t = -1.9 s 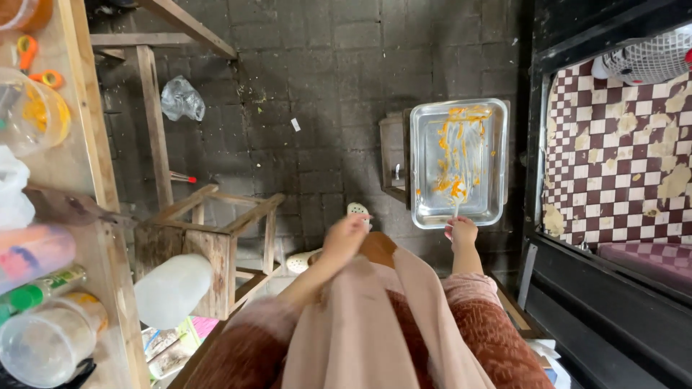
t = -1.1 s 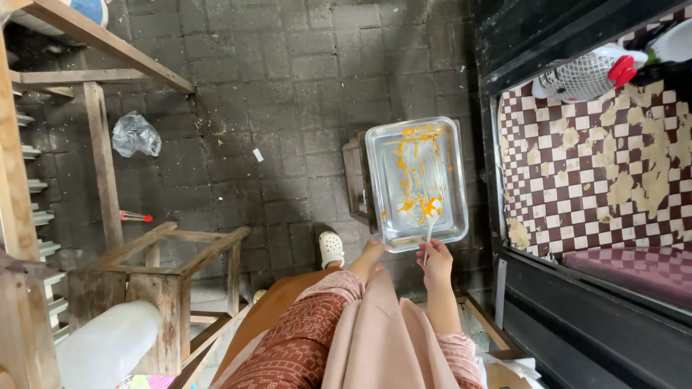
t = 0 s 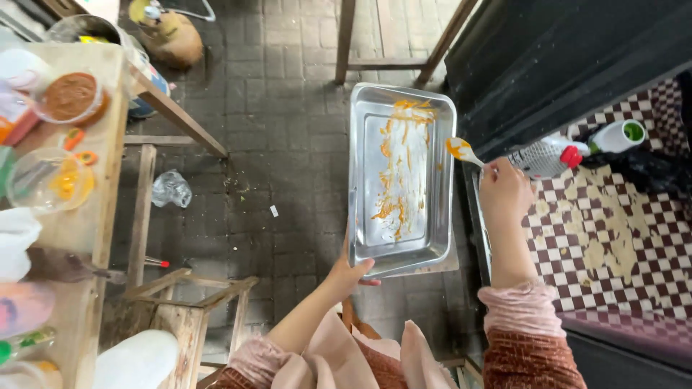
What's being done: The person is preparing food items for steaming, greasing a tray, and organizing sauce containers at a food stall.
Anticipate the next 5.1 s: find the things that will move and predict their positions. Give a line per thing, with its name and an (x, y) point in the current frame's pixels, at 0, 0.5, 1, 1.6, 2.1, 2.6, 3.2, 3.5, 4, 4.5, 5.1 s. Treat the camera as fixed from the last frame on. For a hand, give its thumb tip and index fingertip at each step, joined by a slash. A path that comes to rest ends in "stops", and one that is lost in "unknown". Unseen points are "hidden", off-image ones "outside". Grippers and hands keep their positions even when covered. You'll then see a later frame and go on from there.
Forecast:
rectangular metal tray: (402, 179) (347, 198) (303, 211) (265, 220) (241, 235) (241, 235) (212, 221) (200, 216) (146, 210) (90, 125) (37, 72)
white plastic spoon: (467, 155) (395, 109) (304, 121) (291, 134) (269, 166) (258, 185) (257, 149) (256, 150) (237, 181) (197, 138) (162, 139)
left hand: (372, 260)/(351, 229) (341, 293)/(321, 257) (319, 305)/(291, 274) (302, 318)/(265, 287) (290, 329)/(254, 297) (286, 328)/(259, 296) (281, 325)/(241, 296) (273, 321)/(235, 291) (240, 313)/(198, 285) (183, 250)/(154, 227) (169, 182)/(129, 167)
right hand: (487, 168)/(490, 173) (422, 115)/(425, 126) (340, 121)/(343, 128) (325, 148)/(324, 153) (316, 168)/(312, 174) (300, 178)/(296, 185) (301, 159)/(297, 165) (298, 159)/(294, 166) (277, 169)/(271, 174) (238, 139)/(229, 143) (196, 146)/(192, 146)

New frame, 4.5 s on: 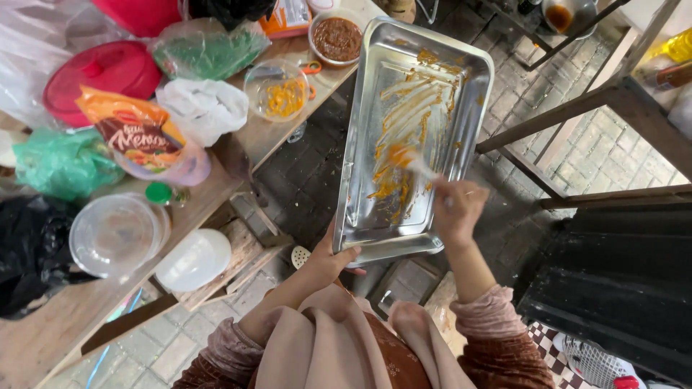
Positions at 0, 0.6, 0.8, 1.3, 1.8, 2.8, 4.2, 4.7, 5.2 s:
rectangular metal tray: (411, 140) (395, 68) (378, 50) (171, 62) (92, 167) (410, 64) (465, 333) (460, 325) (460, 325)
white plastic spoon: (415, 164) (392, 143) (373, 133) (363, 10) (278, 85) (286, 80) stops
left hand: (353, 250)/(339, 207) (380, 188)/(360, 151) (369, 172)/(348, 138) (286, 190)/(273, 183) (289, 236)/(256, 239) (393, 142)/(366, 127) (344, 221)/(336, 189) (326, 232)/(314, 212) (256, 253)/(247, 244)
right hand: (440, 188)/(434, 189) (409, 169)/(408, 168) (389, 147)/(387, 148) (390, 36)/(388, 35) (302, 81)/(294, 77) (490, 85)/(480, 88) (430, 368)/(428, 368) unknown

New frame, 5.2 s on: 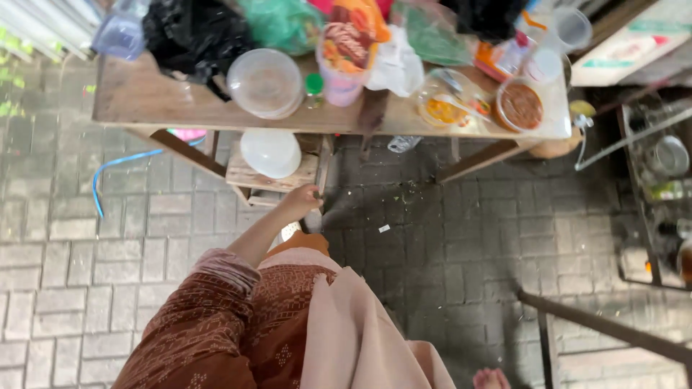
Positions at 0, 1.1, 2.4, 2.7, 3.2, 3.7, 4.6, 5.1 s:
round lidded plastic food container: (265, 84) (275, 103) outside outside outside outside outside outside
left hand: (322, 200)/(319, 189) (249, 120)/(252, 108) (299, 345)/(332, 330) outside outside outside outside outside
right hand: (498, 357)/(507, 347) (309, 137)/(311, 136) outside outside outside outside outside outside

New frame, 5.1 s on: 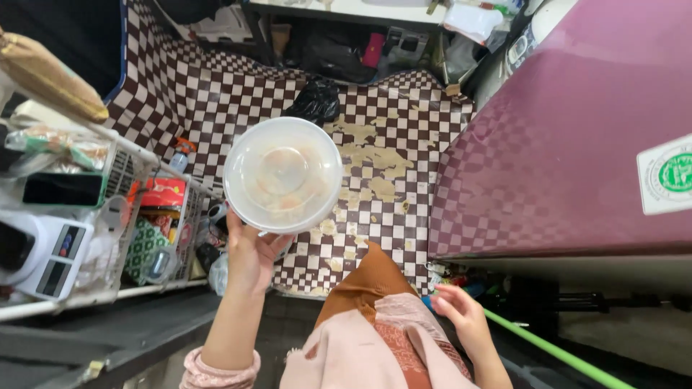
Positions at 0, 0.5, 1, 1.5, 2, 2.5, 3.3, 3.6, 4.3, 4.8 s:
round lidded plastic food container: (282, 175) (293, 68) (313, 17) outside outside outside outside outside outside outside
left hand: (262, 212)/(239, 189) (265, 104)/(248, 98) (289, 61)/(262, 57) (324, 30)/(297, 26) outside outside outside outside outside outside
right hand: (440, 298)/(435, 286) (480, 113)/(471, 109) (500, 82)/(490, 81) (526, 66)/(516, 63) (503, 13)/(498, 6) outside outside outside outside outside

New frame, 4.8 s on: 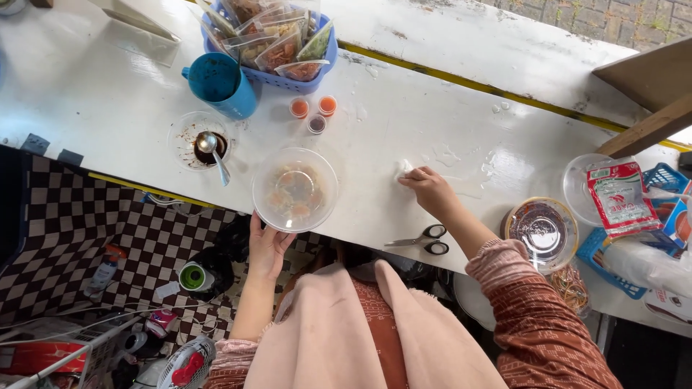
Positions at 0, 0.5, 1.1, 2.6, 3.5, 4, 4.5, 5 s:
round lidded plastic food container: (295, 190) (296, 189) (296, 190) (318, 184) stops
crumpled white tissue: (403, 170) (445, 185) (480, 177) hidden (431, 144) stops
small orange sauce cup: (299, 108) (299, 108) (299, 108) (299, 108) (287, 107) (307, 175) (307, 198) (298, 199)
small orange sauce cup: (327, 106) (327, 106) (327, 106) (327, 106) (342, 103) (343, 188) (327, 196) (327, 196)
left hand: (276, 217)/(259, 200) (278, 217)/(260, 201) (278, 217)/(261, 202) (295, 163)/(292, 139) (294, 129)/(295, 113) (310, 187)/(305, 160) (316, 214)/(305, 176) (301, 219)/(288, 179)
right hand: (414, 183)/(402, 182) (459, 195)/(447, 197) (497, 172)/(491, 164) (430, 129)/(420, 113) (345, 120)/(340, 96) (350, 203)/(340, 178) (343, 206)/(333, 172) (328, 131)/(308, 114)

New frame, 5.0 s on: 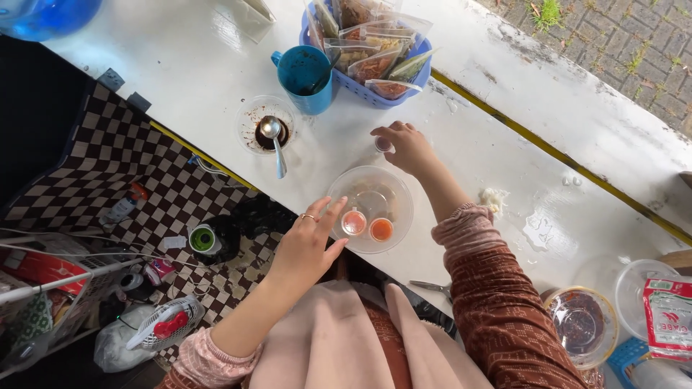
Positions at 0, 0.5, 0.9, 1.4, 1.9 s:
small dark sauce cup: (384, 143) (376, 182) (371, 202) stops
left hand: (343, 241)/(345, 199) (337, 246)/(329, 206) (339, 249)/(331, 208) (332, 244)/(320, 205) (321, 244)/(316, 244)
right hand: (388, 155)/(374, 132) (385, 197)/(365, 172) (387, 214)/(354, 188) (430, 220)/(421, 184) (534, 321)/(552, 306)

